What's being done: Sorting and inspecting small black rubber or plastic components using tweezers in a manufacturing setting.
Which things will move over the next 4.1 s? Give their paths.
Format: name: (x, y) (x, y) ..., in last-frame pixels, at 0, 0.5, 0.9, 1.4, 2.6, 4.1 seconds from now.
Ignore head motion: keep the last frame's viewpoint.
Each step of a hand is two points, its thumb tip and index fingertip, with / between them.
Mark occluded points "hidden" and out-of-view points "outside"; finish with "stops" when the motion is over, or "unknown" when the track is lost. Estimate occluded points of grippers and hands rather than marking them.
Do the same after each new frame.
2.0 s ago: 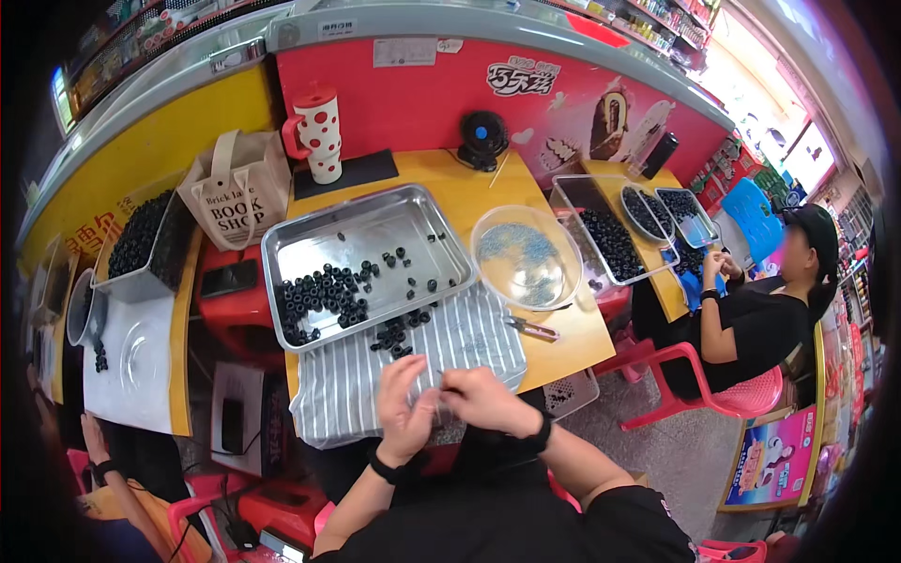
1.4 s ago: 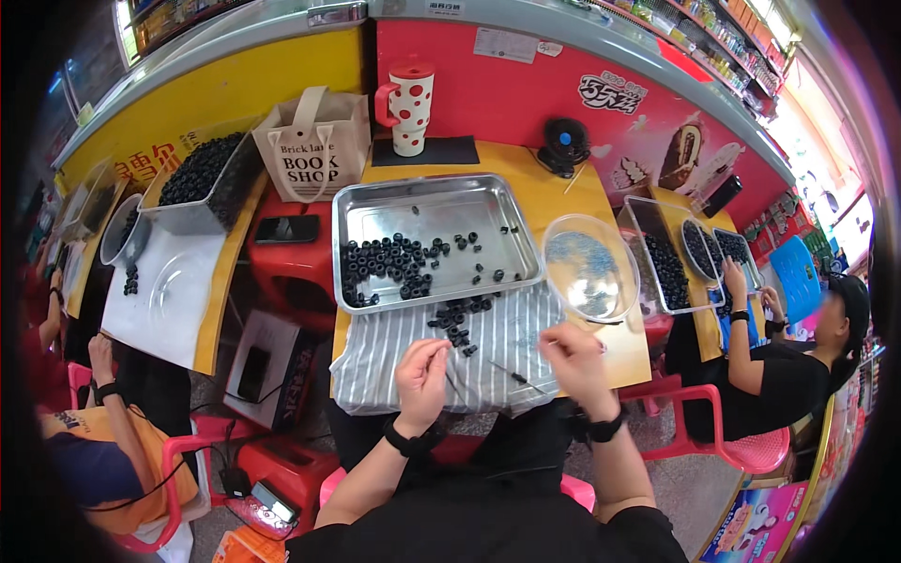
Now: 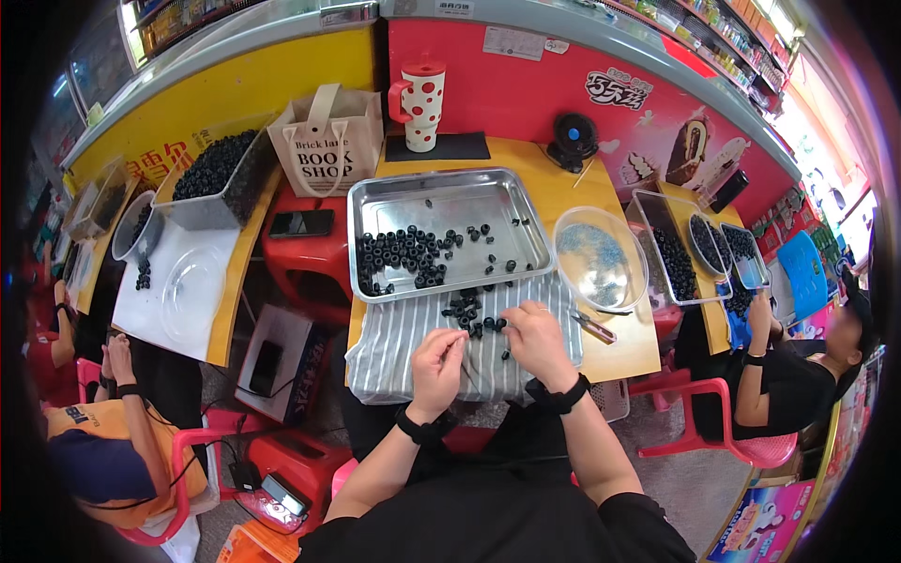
small black rubber ring: (500, 324) (484, 343) (470, 359) (477, 350) (487, 378) (485, 357)
left hand: (460, 343)/(465, 336) (473, 365)/(479, 349) (460, 351)/(470, 350) (470, 356)/(480, 339) (480, 383)/(490, 374) (475, 361)/(487, 349)
right hand: (510, 332)/(508, 323) (477, 376)/(484, 365) (564, 341)/(570, 335) (562, 342)/(566, 341) (492, 376)/(494, 375) (506, 366)/(508, 360)

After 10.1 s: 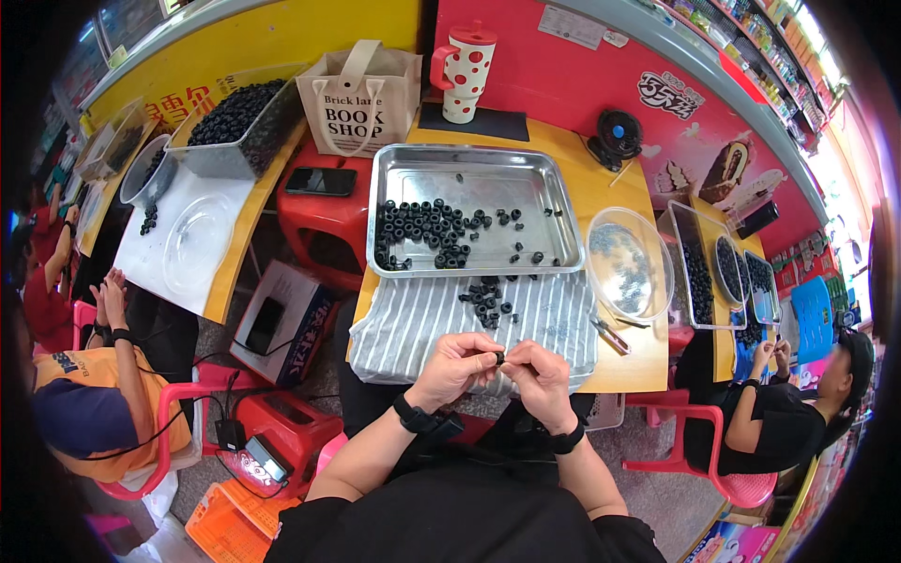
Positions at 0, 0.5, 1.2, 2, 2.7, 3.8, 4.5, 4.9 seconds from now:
left hand: (493, 356)/(501, 351) (495, 358)/(501, 352) (494, 356)/(503, 350) (500, 355)/(507, 325) (516, 360)/(524, 336) (522, 376)/(529, 358) (519, 372)/(528, 354) (474, 338)/(481, 326)
right hand: (504, 367)/(511, 364) (506, 365)/(510, 368) (506, 360)/(509, 363) (512, 350)/(515, 342) (500, 370)/(501, 358) (488, 375)/(479, 353) (486, 374)/(488, 366) (655, 323)/(659, 316)

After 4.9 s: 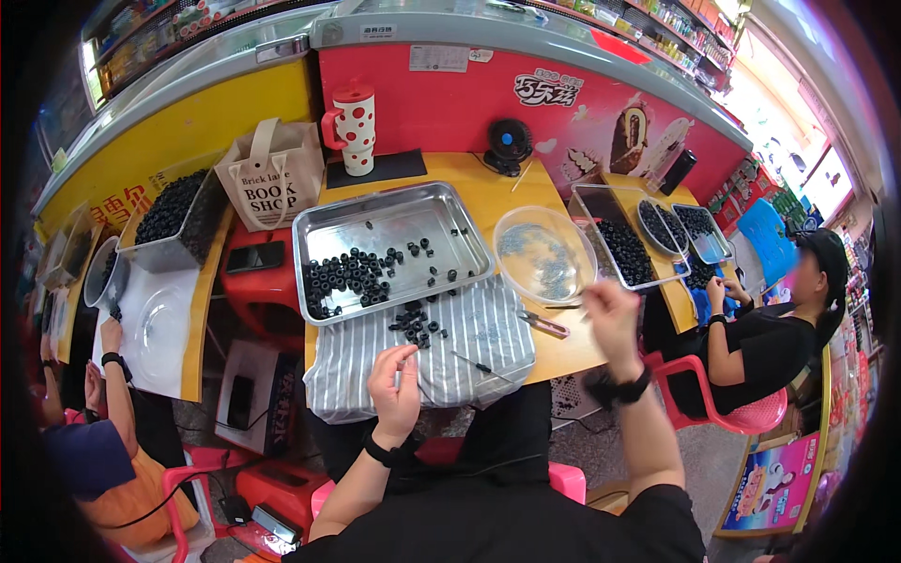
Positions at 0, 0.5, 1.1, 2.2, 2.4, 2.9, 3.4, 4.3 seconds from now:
small black rubber ring: hidden hidden (428, 342) (430, 366) (428, 363) (432, 366) (431, 364) (439, 364)
left hand: (414, 360)/(416, 347) (413, 359)/(416, 350) (419, 362)/(420, 351) (419, 362)/(430, 356) stops
right hand: (584, 299)/(585, 292) (478, 347)/(474, 333) (448, 354)/(443, 351) (482, 322)/(481, 317) (479, 321)/(479, 317) (437, 368)/(436, 363) (469, 342)/(469, 336) (452, 362)/(450, 357)

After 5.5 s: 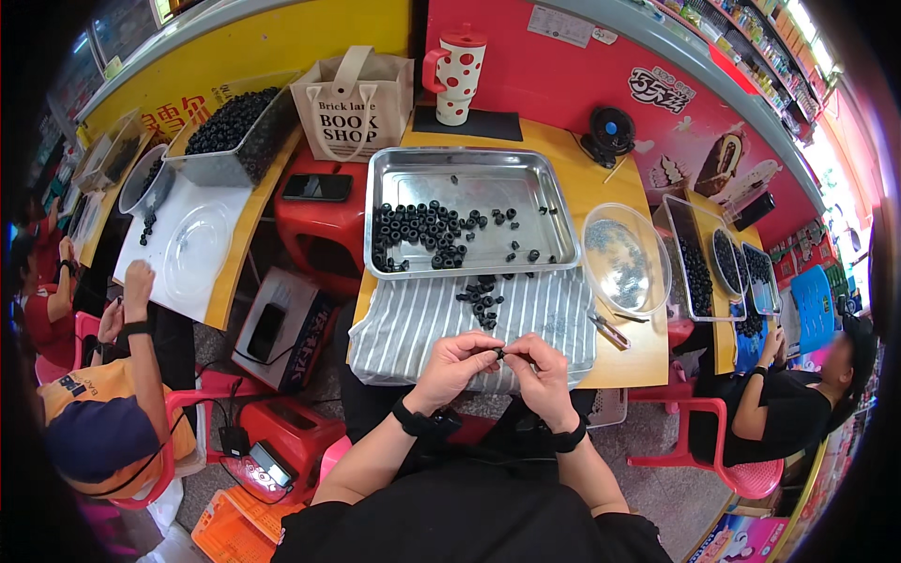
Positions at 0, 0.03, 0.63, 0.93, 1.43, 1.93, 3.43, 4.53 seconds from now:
small black rubber ring: (500, 353) (500, 353) (498, 353) (498, 354) (496, 351) (494, 353) (484, 345) (479, 347)
thin metal pick tool with black grip: hidden hidden hidden hidden hidden hidden (524, 346) (488, 353)
left hand: (492, 354)/(502, 345) (492, 355)/(503, 346) (490, 355)/(502, 347) (492, 357)/(502, 349) (489, 354)/(501, 345) (484, 350)/(506, 346) (475, 342)/(493, 336) (481, 353)/(490, 339)
right hand: (510, 356)/(509, 353) (510, 357)/(509, 353) (504, 359)/(505, 354) (504, 361)/(507, 359) (501, 357)/(504, 357) (490, 360)/(503, 362) (527, 355)/(532, 352) (503, 376)/(497, 359)

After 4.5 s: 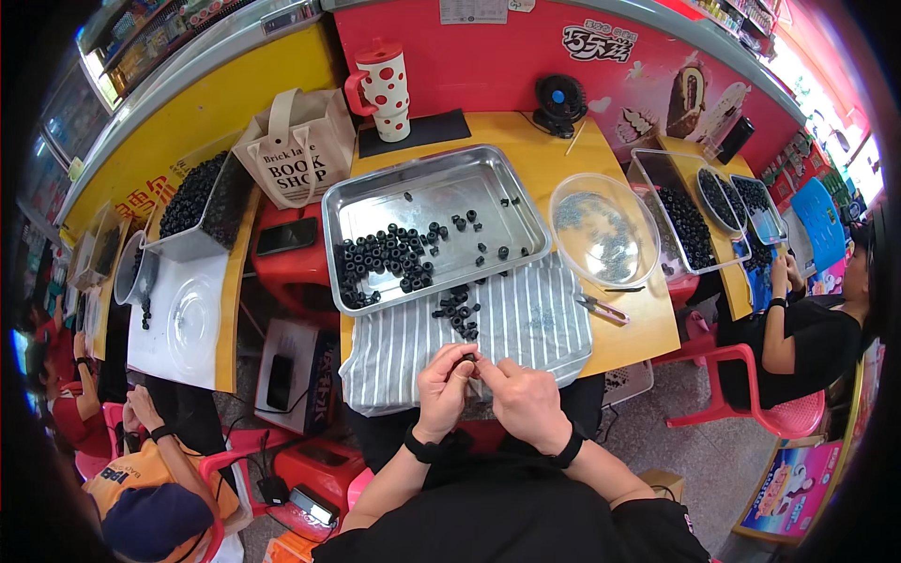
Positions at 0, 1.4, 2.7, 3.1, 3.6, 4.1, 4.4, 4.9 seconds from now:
small black rubber ring: (469, 359) (477, 362) (503, 361) hidden hidden hidden hidden hidden
thin metal pick tool with black grip: (481, 362) (533, 342) stops
left hand: (472, 364)/(478, 348) (462, 356)/(477, 332) (469, 357)/(472, 337) (554, 402)/(559, 375) (547, 371)/(545, 355) (529, 374)/(532, 356) (452, 343)/(454, 340) (447, 341)/(450, 338)
right hand: (498, 383)/(487, 367) (492, 372)/(487, 355) (505, 371)/(502, 360) (517, 351)/(509, 340) (529, 342)/(511, 340) (497, 370)/(486, 357) (622, 306)/(625, 292) (576, 351)/(577, 344)

